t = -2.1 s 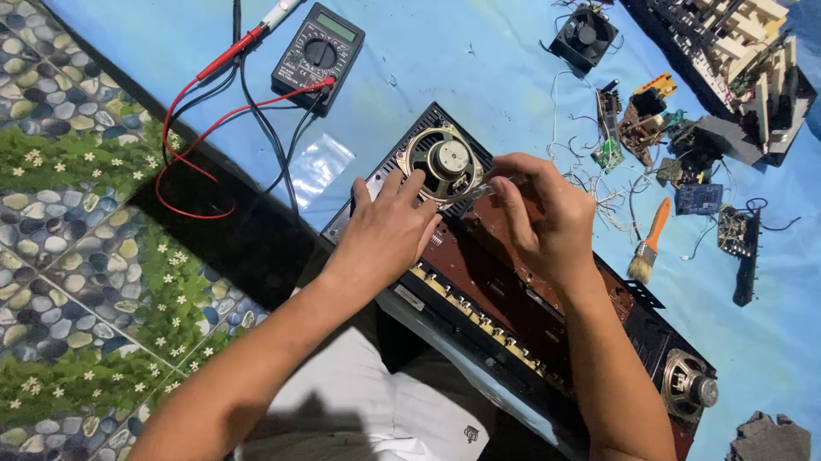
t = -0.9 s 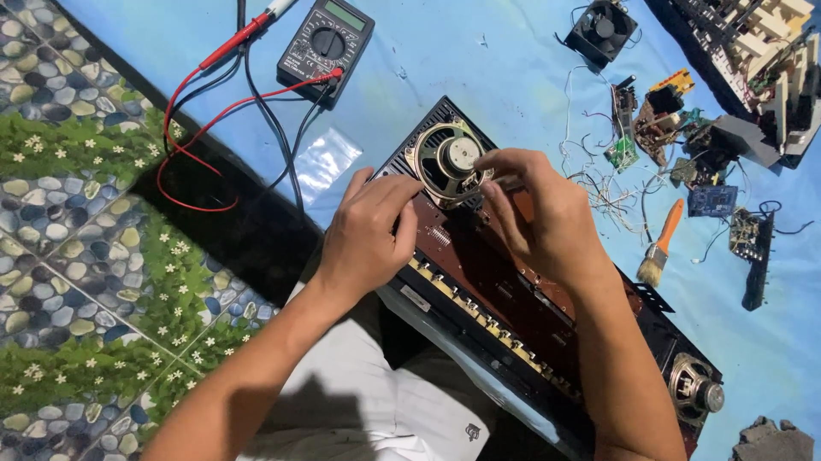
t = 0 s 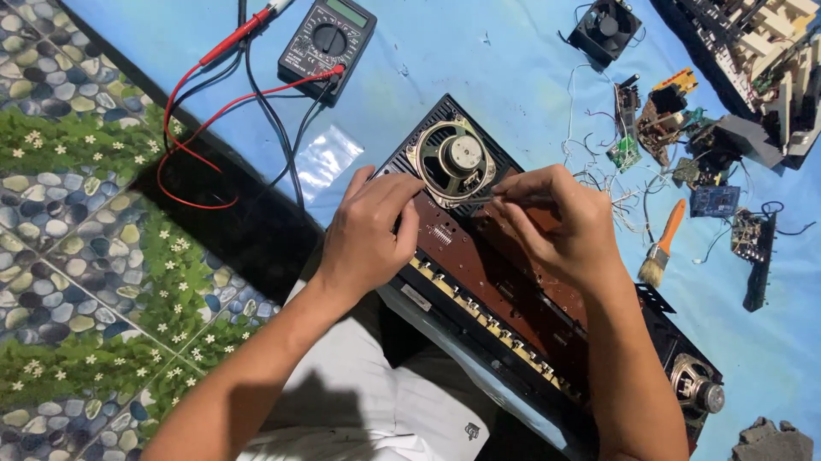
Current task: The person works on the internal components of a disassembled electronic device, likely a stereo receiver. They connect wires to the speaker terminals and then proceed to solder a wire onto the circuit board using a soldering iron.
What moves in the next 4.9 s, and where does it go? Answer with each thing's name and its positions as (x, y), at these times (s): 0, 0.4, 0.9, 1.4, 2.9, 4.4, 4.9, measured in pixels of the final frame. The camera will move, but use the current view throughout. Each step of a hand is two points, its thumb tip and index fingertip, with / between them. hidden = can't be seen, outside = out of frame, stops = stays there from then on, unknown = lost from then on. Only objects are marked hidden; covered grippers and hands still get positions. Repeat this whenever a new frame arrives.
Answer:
right hand: (502, 197)/(508, 193) (503, 201)/(505, 197) (494, 200)/(507, 191) (495, 207)/(501, 185) (487, 194)/(485, 158) (496, 192)/(518, 196) (499, 212)/(503, 194)

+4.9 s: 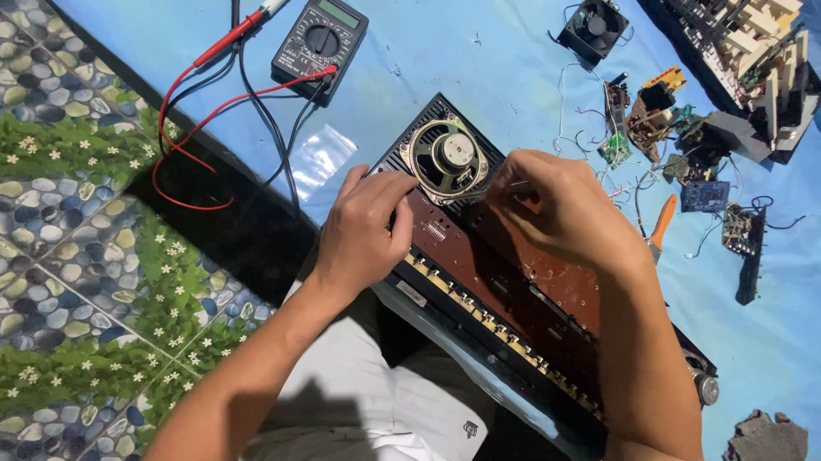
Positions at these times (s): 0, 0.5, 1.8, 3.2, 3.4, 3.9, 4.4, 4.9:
small clear-handled screwdriver: (495, 191) (494, 182) (465, 191) (463, 185) (459, 186) (459, 178) (465, 187) (466, 186)
right hand: (494, 206)/(497, 189) (489, 187)/(502, 164) (484, 206)/(479, 181) (482, 200)/(477, 177) (481, 201)/(467, 180) (484, 193)/(476, 177) (484, 202)/(476, 186) (480, 202)/(477, 184)

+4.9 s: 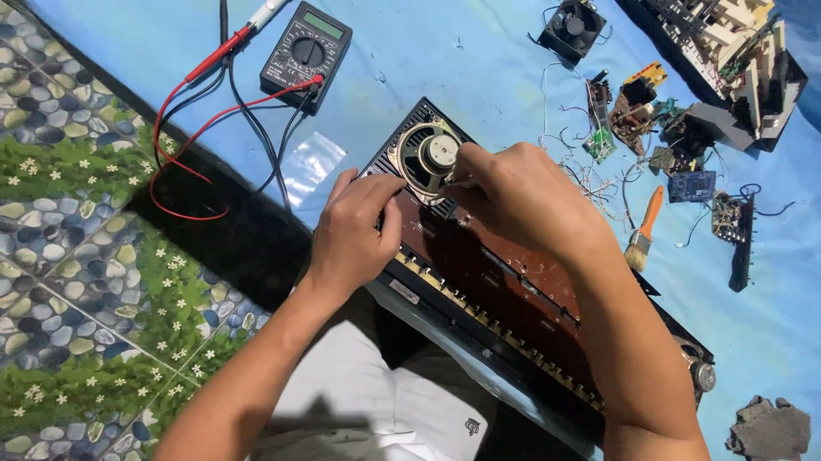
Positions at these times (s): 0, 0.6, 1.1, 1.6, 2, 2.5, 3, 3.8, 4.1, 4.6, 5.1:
small clear-handled screwdriver: (452, 183) (468, 199) (636, 203) (647, 239) (697, 309) hidden hidden (694, 319) stops
long white wire: hidden hidden hidden hidden hidden hidden hidden (516, 153) (538, 174) (680, 124) (689, 120)
tangle of thin wires: (593, 190) (593, 190) (593, 190) (593, 190) (593, 190) (593, 190) (599, 210) (582, 199) (576, 196) (662, 221) (662, 221)
left hand: (391, 196)/(406, 181) (389, 198)/(407, 186) (393, 210)/(411, 189) (395, 202)/(413, 190) (395, 205)/(416, 195) (389, 221)/(406, 204) (392, 232)/(405, 205) (415, 231)/(422, 212) (418, 230)/(428, 200) (579, 122)/(575, 35) (616, 109)/(584, 123)
right hand: (467, 198)/(462, 181) (473, 197)/(468, 187) (640, 213)/(644, 198) (630, 246)/(639, 231) (665, 312)/(674, 299) (631, 264)/(644, 249) (651, 180)/(650, 171) (564, 165)/(570, 165) (608, 142)/(612, 137) (741, 105)/(751, 100) (802, 131)/(800, 130)

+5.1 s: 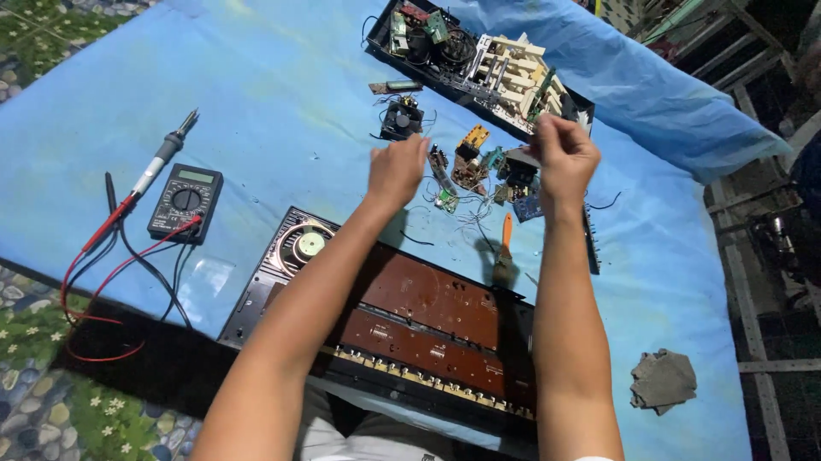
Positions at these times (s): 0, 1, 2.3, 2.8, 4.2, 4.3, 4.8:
long white wire: (477, 133) (498, 184) (475, 300) (477, 315) (434, 313) (437, 316) (440, 306)
left hand: (430, 140)/(419, 156) (474, 198)/(468, 179) (403, 267)/(370, 279) (412, 285)/(383, 295) (342, 269)/(314, 291) (343, 273)/(314, 292) (345, 266)/(318, 286)
right hand: (544, 119)/(544, 118) (518, 205)/(522, 203) (560, 338)/(559, 332) (562, 346)/(560, 342) (557, 366)/(560, 358) stops

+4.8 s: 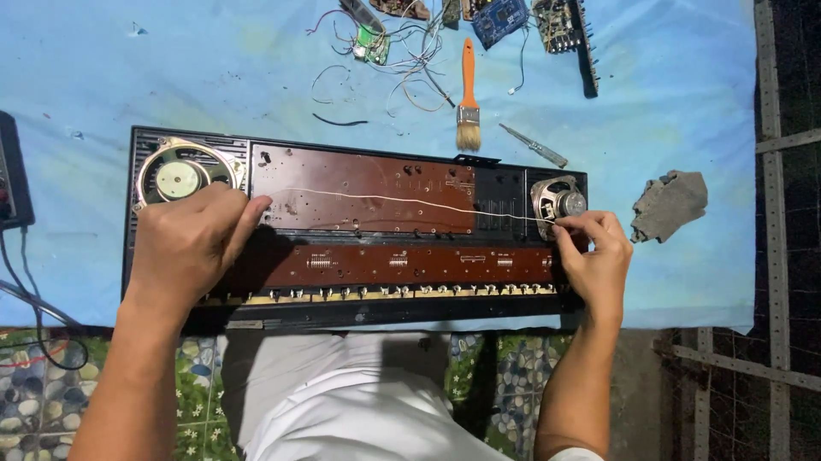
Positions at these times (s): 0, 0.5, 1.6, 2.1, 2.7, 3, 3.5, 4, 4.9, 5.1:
left hand: (255, 189)/(225, 229) (250, 192)/(218, 232) (247, 194)/(219, 235) (245, 197)/(217, 237) (246, 199)/(221, 235) (245, 202)/(220, 238) (242, 204)/(218, 243) (243, 206)/(217, 247) (246, 210)/(219, 254) (247, 215)/(223, 249)
right hand: (558, 230)/(563, 222) (561, 229)/(563, 221) (557, 217)/(562, 210) (557, 217)/(560, 212) (557, 216)/(560, 212) (556, 216)/(560, 214) (556, 220)/(559, 214) (557, 218)/(561, 214) (553, 216)/(557, 213) (547, 216)/(552, 210)

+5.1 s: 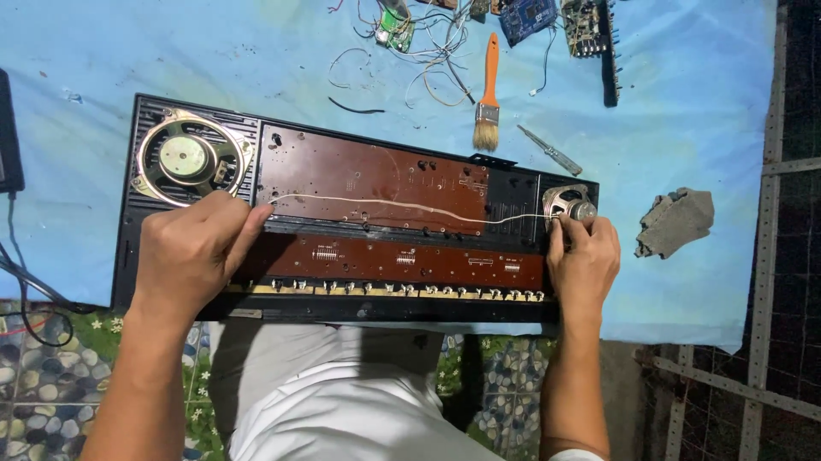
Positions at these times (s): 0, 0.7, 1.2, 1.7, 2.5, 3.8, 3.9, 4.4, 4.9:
long white wire: (410, 205) (408, 212) (415, 210) (439, 248) (393, 199) (377, 196) (380, 195) stops
left hand: (257, 199)/(230, 233) (251, 200)/(222, 236) (261, 206)/(232, 234) (271, 227)/(229, 240) (161, 188)/(145, 170) (136, 201)/(150, 172) (136, 203)/(152, 175) (133, 208)/(151, 181) (132, 210)/(146, 182)
right hand: (559, 223)/(564, 217) (559, 218)/(582, 218) (566, 216)/(595, 215) (308, 218)/(293, 187) (283, 175)/(273, 173) (225, 214)/(229, 206) (227, 217)/(233, 209) (230, 175)/(227, 173) (220, 167)/(219, 169)

